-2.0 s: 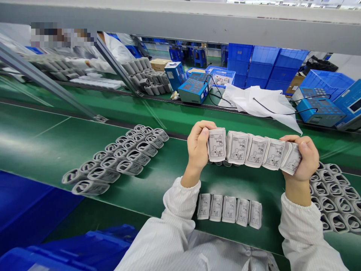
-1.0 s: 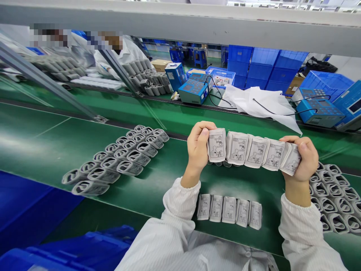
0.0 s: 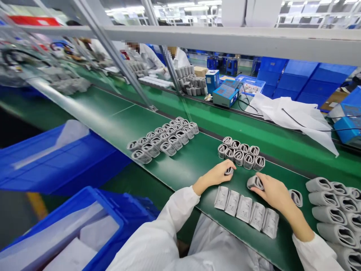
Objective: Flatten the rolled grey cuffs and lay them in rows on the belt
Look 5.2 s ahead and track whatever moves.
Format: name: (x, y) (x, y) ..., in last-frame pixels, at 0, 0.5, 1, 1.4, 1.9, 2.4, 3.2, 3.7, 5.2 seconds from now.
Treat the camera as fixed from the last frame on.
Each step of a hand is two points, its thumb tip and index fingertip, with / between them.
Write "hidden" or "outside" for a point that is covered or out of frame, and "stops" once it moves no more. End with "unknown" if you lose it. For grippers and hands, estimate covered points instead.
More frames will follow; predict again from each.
row of rolled grey cuffs: (282, 193) (271, 185) (264, 182) (264, 180) (264, 181) (264, 181) (265, 181) (270, 184) (239, 172)
rolled grey cuff: (255, 183) (240, 191) (166, 161) (162, 154) (159, 151) (160, 150) (161, 150) (159, 154) (159, 154)
left hand: (233, 176)/(237, 169) (247, 210)/(245, 180) (176, 157)/(167, 154) (169, 154)/(160, 146) (174, 148)/(166, 140) (172, 146)/(168, 140) (173, 146)/(168, 140) (198, 159)/(197, 150) (229, 175)/(234, 160)
right hand: (253, 186)/(255, 176) (241, 193)/(237, 177) (257, 175)/(256, 170) (257, 174)/(257, 169) unknown

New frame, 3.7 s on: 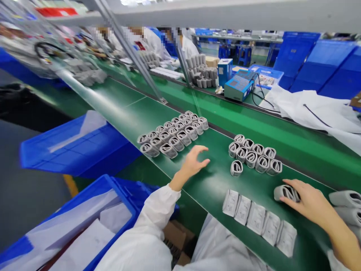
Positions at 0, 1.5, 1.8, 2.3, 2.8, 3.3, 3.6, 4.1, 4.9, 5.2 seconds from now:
row of rolled grey cuffs: (288, 194) (253, 178) stops
left hand: (207, 159)/(206, 149) (240, 180)/(246, 163) (236, 152)/(235, 142) (248, 162)/(250, 144) (250, 171)/(251, 148) (246, 166)/(251, 148) stops
right hand: (280, 195)/(281, 183) (286, 172)/(291, 162) (274, 172)/(279, 158) (273, 171)/(280, 161) stops

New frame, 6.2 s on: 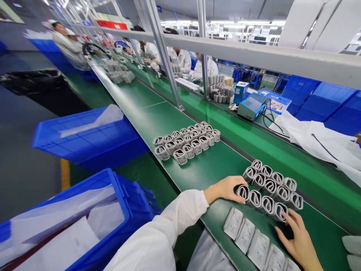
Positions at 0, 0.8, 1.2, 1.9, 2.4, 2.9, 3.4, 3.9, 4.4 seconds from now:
left hand: (246, 205)/(248, 188) (237, 196)/(248, 188) (233, 195)/(243, 189) (236, 196)/(248, 189) unknown
right hand: (278, 225)/(280, 213) (279, 224)/(282, 217) (273, 227)/(275, 219) (280, 225)/(280, 218) (267, 224)/(272, 215) (269, 227)/(274, 219) (280, 223)/(280, 217) unknown

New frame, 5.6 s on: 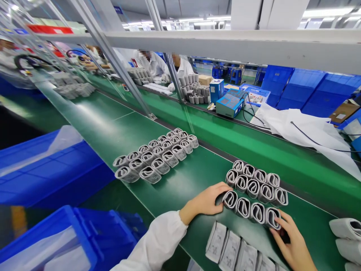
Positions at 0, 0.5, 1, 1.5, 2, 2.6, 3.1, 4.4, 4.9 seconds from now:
row of rolled grey cuffs: (250, 210) (251, 210) (251, 209) (250, 210) (250, 207) (251, 209) (250, 209) (294, 175) (277, 173)
left hand: (221, 205)/(234, 191) (222, 203)/(231, 191) (222, 201)/(231, 190) (221, 201)/(228, 192) (223, 200)/(223, 196) (228, 202)/(227, 193) (225, 195)/(225, 194) (260, 157)/(258, 145) (279, 209)/(264, 141)
right hand: (274, 229)/(272, 219) (273, 229)/(275, 214) stops

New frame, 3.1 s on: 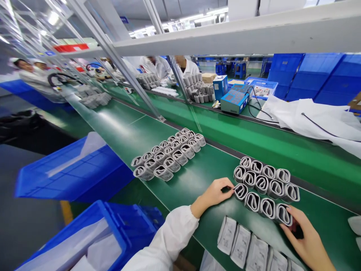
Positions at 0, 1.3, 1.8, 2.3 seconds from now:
row of rolled grey cuffs: (260, 205) (305, 170) (286, 168) (288, 168)
left hand: (234, 190)/(234, 190) (266, 152)/(265, 140) (288, 206)/(270, 135) (271, 177)/(268, 143)

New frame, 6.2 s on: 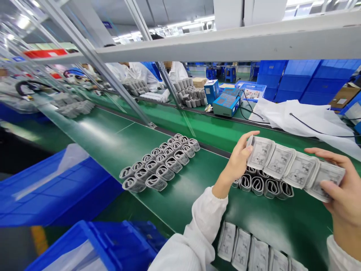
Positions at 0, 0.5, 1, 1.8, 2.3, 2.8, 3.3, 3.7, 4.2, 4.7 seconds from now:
row of rolled grey cuffs: (290, 166) (305, 162) (291, 158) (289, 161) (289, 159) (287, 160) (288, 160) (286, 159) (284, 160) (281, 160)
left hand: (254, 146)/(258, 133) (290, 180)/(266, 135) (280, 176)/(258, 131) (278, 181)/(257, 133) (277, 179)/(256, 132) (272, 177)/(253, 131) (272, 182)/(252, 130) (269, 179)/(250, 130) (266, 175)/(248, 130) (264, 172)/(246, 129)
right hand: (313, 174)/(312, 155) (330, 165)/(342, 154) unknown

